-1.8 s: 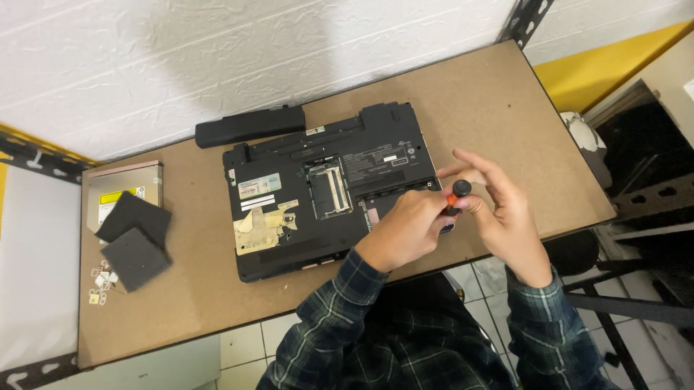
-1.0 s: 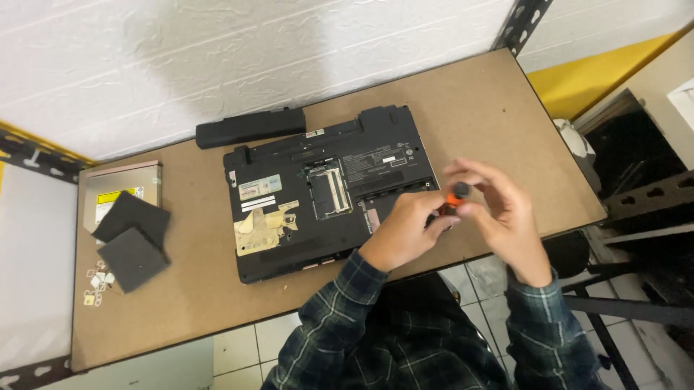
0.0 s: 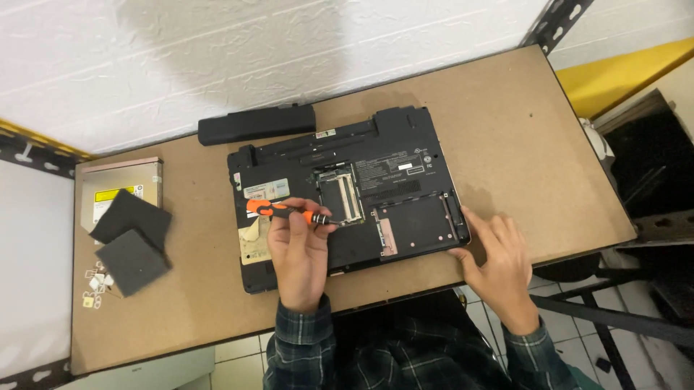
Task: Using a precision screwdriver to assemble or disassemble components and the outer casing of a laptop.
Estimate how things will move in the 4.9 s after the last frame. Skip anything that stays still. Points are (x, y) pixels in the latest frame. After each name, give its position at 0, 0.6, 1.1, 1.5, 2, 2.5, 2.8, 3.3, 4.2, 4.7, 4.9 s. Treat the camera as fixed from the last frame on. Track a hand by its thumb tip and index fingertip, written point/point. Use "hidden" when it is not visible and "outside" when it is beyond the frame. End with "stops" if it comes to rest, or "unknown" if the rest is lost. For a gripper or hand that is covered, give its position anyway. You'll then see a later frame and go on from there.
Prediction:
orange and black precision screwdriver: (288, 212) (278, 217) (159, 276) (135, 286) (188, 283) (184, 285) (192, 305) (187, 359) (203, 384) (165, 341) (166, 324)
left hand: (296, 212)/(303, 202) (290, 217)/(291, 206) (171, 273)/(172, 264) (169, 279)/(164, 272) (223, 280)/(215, 277) (230, 282)/(216, 280) (239, 290)/(228, 297) (247, 336)/(214, 328) (266, 360)/(229, 351) (203, 332)/(200, 316) (202, 311)/(197, 302)
right hand: (446, 249)/(465, 211) (450, 245)/(458, 235) (390, 268)/(378, 254) (383, 265)/(378, 255) (383, 260)/(379, 254) (374, 280)/(374, 258) (282, 297)/(268, 279) (281, 312)/(280, 279) (280, 322)/(285, 278) (283, 305)/(284, 271) (297, 296)/(290, 274)

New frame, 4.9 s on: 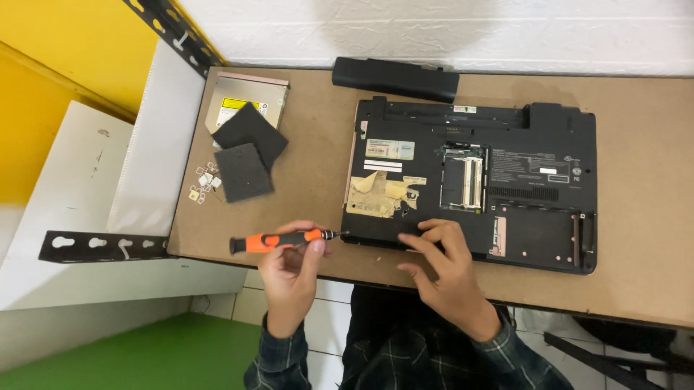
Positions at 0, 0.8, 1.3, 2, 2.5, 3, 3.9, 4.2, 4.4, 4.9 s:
orange and black precision screwdriver: (286, 239) (304, 229) (322, 233) (337, 221) (339, 220) (333, 221) (324, 228) (327, 231) (330, 229) (322, 233)
left hand: (320, 240)/(316, 230) (335, 234)/(327, 227) (345, 240)/(337, 231) (343, 235)/(339, 232) (347, 231)/(350, 229) (355, 233)/(358, 225) (341, 238)/(345, 234) (339, 238)/(344, 233) (348, 239)/(345, 229) (341, 247)/(333, 236)
right hand: (402, 259)/(404, 235) (403, 259)/(404, 239) (401, 258)/(403, 238) (319, 246)/(322, 216) (319, 243)/(305, 180) (328, 227)/(306, 195) (319, 232)/(299, 187) (309, 253)/(296, 185) (312, 260)/(306, 183) (315, 238)/(302, 174)

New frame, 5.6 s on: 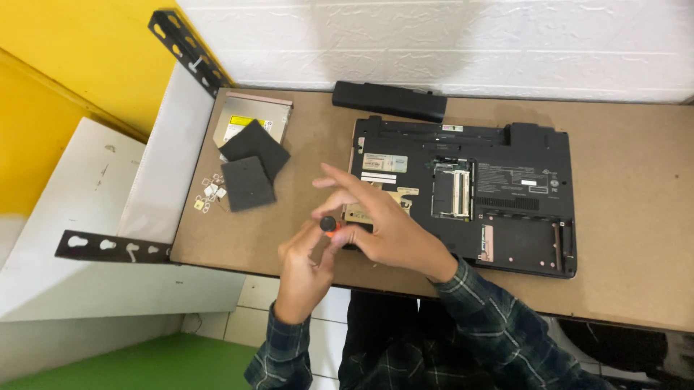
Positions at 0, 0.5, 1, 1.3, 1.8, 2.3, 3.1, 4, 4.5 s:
orange and black precision screwdriver: (331, 229) (332, 227) (328, 224) (337, 230) (333, 230) (341, 225) (334, 227) (344, 227) (303, 220)
left hand: (342, 236)/(346, 228) (341, 238)/(345, 231) (346, 235)/(350, 224) (335, 240)/(347, 229) (345, 236)/(346, 225) (340, 235)/(347, 226) (351, 244)/(343, 225) (337, 244)/(352, 221) (315, 231)/(311, 212)
right hand: (320, 242)/(316, 163) (320, 244)/(303, 188) (322, 230)/(310, 178) (321, 248)/(313, 174) (312, 255)/(310, 187) (321, 247)/(323, 174) (331, 227)/(322, 184) (346, 226)/(326, 170) (381, 256)/(383, 201)

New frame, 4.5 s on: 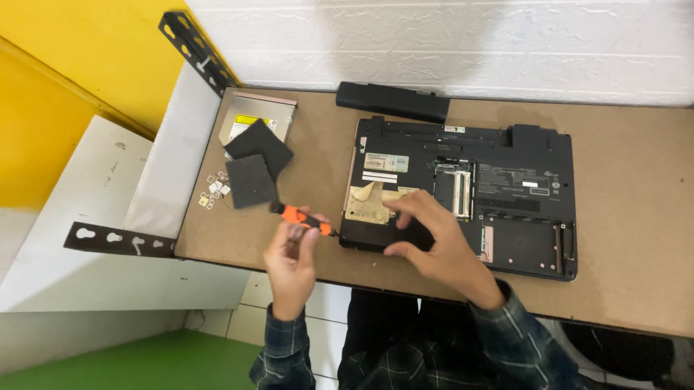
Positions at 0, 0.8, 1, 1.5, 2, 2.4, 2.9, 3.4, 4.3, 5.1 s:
orange and black precision screwdriver: (305, 219) (310, 230) (314, 234) (315, 235) (320, 101) (381, 70) (377, 73) (364, 64) (371, 72) (384, 81)
black laptop: (461, 195) (461, 195) (461, 195) (461, 195) (461, 195) (461, 195) (461, 195) (463, 188) (470, 176) (470, 174)
left hand: (316, 230)/(312, 211) (319, 239)/(314, 221) (329, 242)/(322, 225) (332, 242)/(321, 225) (321, 100)/(320, 104) (404, 82)/(391, 68) (399, 89)/(388, 74) (390, 75)/(375, 61) (400, 82)/(384, 74) (407, 88)/(394, 73)
right hand: (380, 255)/(383, 202) (373, 246)/(360, 230) (379, 243)/(367, 221) (371, 247)/(370, 215) (496, 134)/(503, 106) (486, 130)/(501, 127) (515, 121)/(525, 132) (511, 125)/(538, 123) (544, 112)/(565, 114) (541, 111)/(563, 114)

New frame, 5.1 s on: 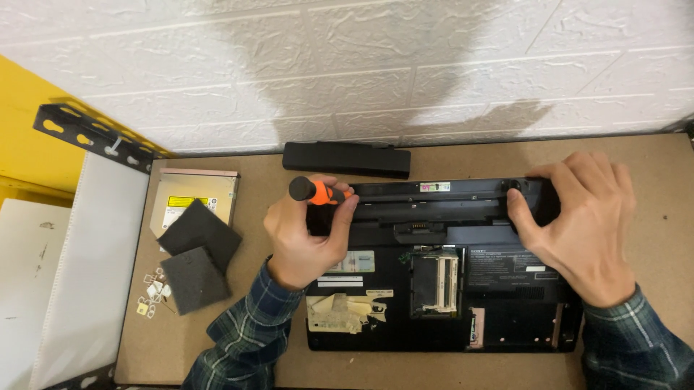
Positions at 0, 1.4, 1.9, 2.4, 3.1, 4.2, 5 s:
orange and black precision screwdriver: (322, 193) (353, 154) (377, 158) (384, 164) (376, 166) stops
left hand: (353, 195)/(333, 183) (380, 172)/(364, 156) (388, 179)/(385, 160) (386, 185)/(394, 173) (406, 190)/(392, 165) (392, 182)/(392, 171) (387, 184)/(384, 172)
right hand: (513, 190)/(537, 185) (496, 185)/(511, 187) (478, 189)/(493, 187) (389, 157)/(373, 134) (363, 176)/(359, 145) (368, 172)/(370, 113) (366, 181)/(375, 115)

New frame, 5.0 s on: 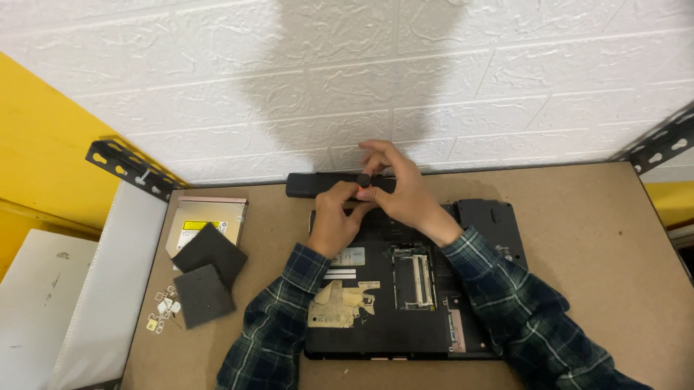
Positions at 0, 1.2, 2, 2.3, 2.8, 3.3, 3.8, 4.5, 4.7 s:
orange and black precision screwdriver: (363, 187) (366, 185) (360, 188) (358, 190) (365, 183) (389, 167) (382, 171) (371, 207) (370, 208)
left hand: (373, 203)/(370, 192) (376, 201)/(373, 193) (380, 204)/(369, 195) (369, 202)/(366, 200) (370, 200)/(370, 196) (304, 191)/(304, 178) (268, 231)/(269, 229) (291, 243)/(298, 233) (294, 242)/(301, 233)
right hand: (354, 196)/(360, 144) (360, 182)/(364, 137) (355, 193)/(359, 141) (346, 198)/(355, 154) (348, 194)/(364, 149) (375, 167)/(382, 152) (392, 156)/(393, 149) (403, 193)/(402, 186) (400, 195)/(399, 186)

